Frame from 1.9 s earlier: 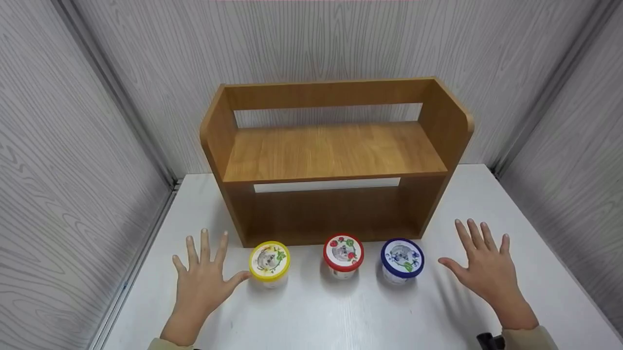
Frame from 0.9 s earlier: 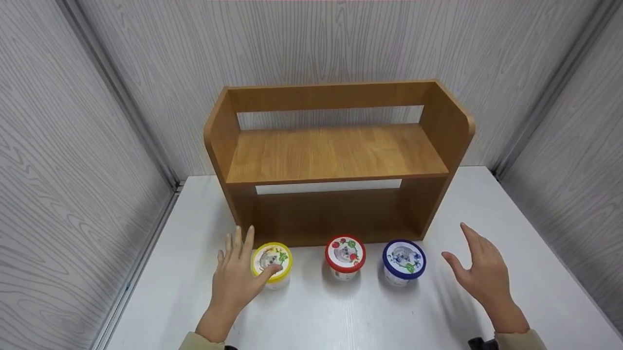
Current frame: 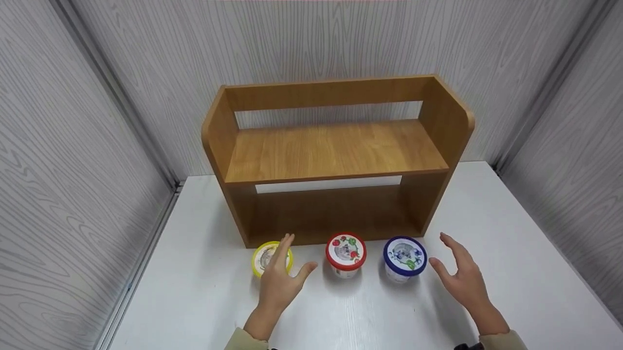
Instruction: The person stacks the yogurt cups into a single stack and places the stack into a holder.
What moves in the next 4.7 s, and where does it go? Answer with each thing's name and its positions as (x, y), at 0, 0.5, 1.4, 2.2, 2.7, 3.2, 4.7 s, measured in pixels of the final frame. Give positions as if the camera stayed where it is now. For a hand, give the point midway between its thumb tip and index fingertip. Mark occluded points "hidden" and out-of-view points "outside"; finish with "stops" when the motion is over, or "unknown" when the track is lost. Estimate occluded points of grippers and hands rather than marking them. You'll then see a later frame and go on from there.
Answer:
yogurt cup with blue lid: (404, 259) (404, 259) (404, 259) (404, 258) (404, 254) (396, 246) (356, 236)
left hand: (302, 244) (319, 249) (330, 248) stops
right hand: (431, 241) (420, 250) (409, 258) (409, 261) (410, 255) (404, 247) (365, 235)

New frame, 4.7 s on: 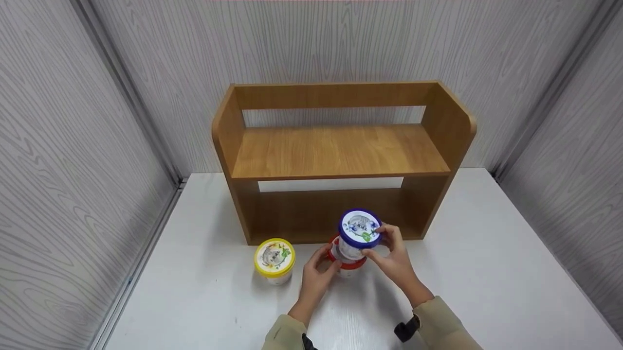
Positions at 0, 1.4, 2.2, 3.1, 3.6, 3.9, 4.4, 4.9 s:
left hand: (332, 246) (324, 247) (306, 243) (261, 244) (263, 255) (267, 258) stops

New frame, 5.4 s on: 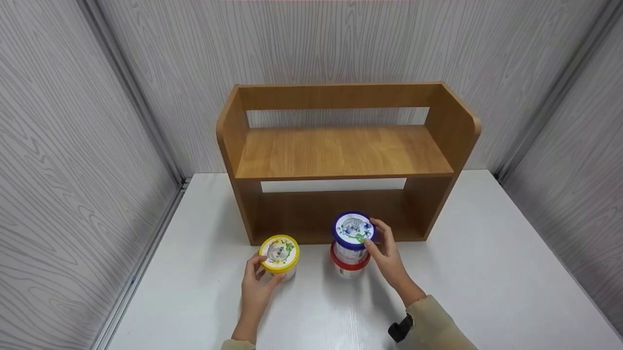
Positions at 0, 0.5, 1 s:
yogurt cup with yellow lid: (279, 258) (280, 253) (283, 241)
left hand: (272, 259) (271, 256) (271, 244)

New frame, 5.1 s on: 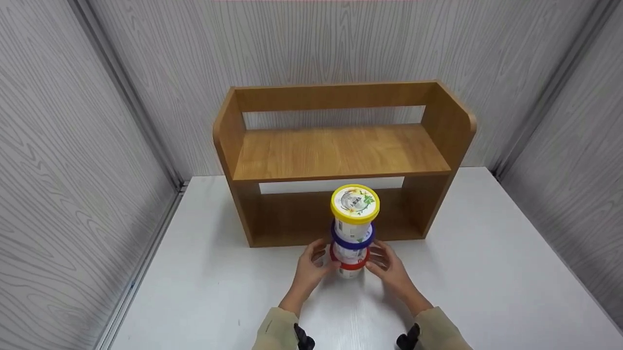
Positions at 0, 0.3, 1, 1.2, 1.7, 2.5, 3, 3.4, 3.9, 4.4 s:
yogurt cup with yellow lid: (354, 214) (354, 214) (355, 213) (355, 213) (354, 214) (352, 209) (352, 199) (353, 192) (353, 183) (354, 168)
yogurt cup with red lid: (349, 265) (350, 265) (350, 266) (350, 265) (349, 266) (350, 263) (350, 257) (350, 253) (350, 248) (350, 238)
yogurt cup with blue lid: (351, 245) (351, 245) (352, 244) (353, 245) (351, 245) (351, 242) (351, 234) (352, 228) (351, 222) (352, 209)
left hand: (328, 244) (332, 248) (333, 251) (333, 252) (333, 251) (333, 247) (333, 241) (332, 236) (332, 231) (332, 221)
right hand: (364, 245) (359, 249) (357, 250) (357, 250) (357, 249) (358, 246) (359, 241) (360, 235) (360, 231) (361, 220)

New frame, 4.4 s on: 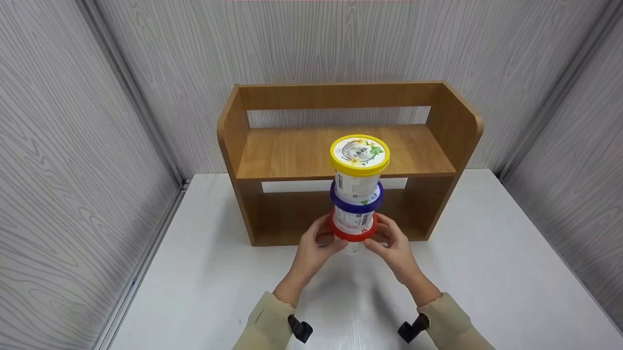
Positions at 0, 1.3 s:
yogurt cup with yellow lid: (358, 168) (366, 126)
yogurt cup with red lid: (353, 238) (357, 207)
yogurt cup with blue lid: (355, 209) (361, 174)
left hand: (335, 221) (338, 191)
right hand: (365, 221) (370, 191)

